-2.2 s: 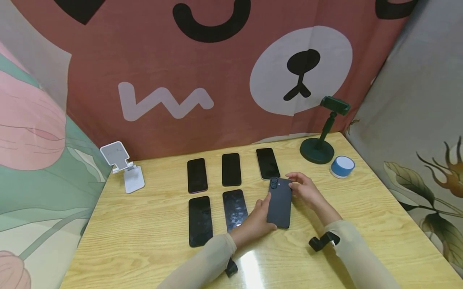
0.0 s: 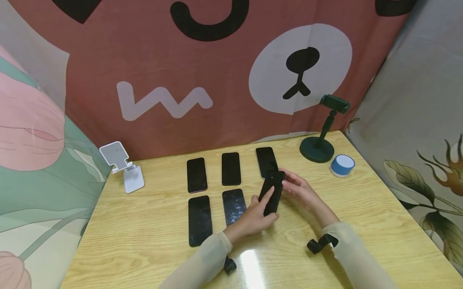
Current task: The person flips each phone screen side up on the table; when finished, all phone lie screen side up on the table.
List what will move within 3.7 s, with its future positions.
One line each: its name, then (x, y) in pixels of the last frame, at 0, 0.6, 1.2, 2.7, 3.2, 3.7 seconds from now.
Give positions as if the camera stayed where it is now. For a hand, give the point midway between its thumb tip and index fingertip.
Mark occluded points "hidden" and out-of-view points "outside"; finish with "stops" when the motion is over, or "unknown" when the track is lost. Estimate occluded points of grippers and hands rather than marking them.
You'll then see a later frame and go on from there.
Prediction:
dark blue smartphone: (271, 193) (276, 187) (274, 192) (280, 199) stops
left hand: (278, 199) (275, 194) (268, 188) (280, 207) (279, 207) (276, 206)

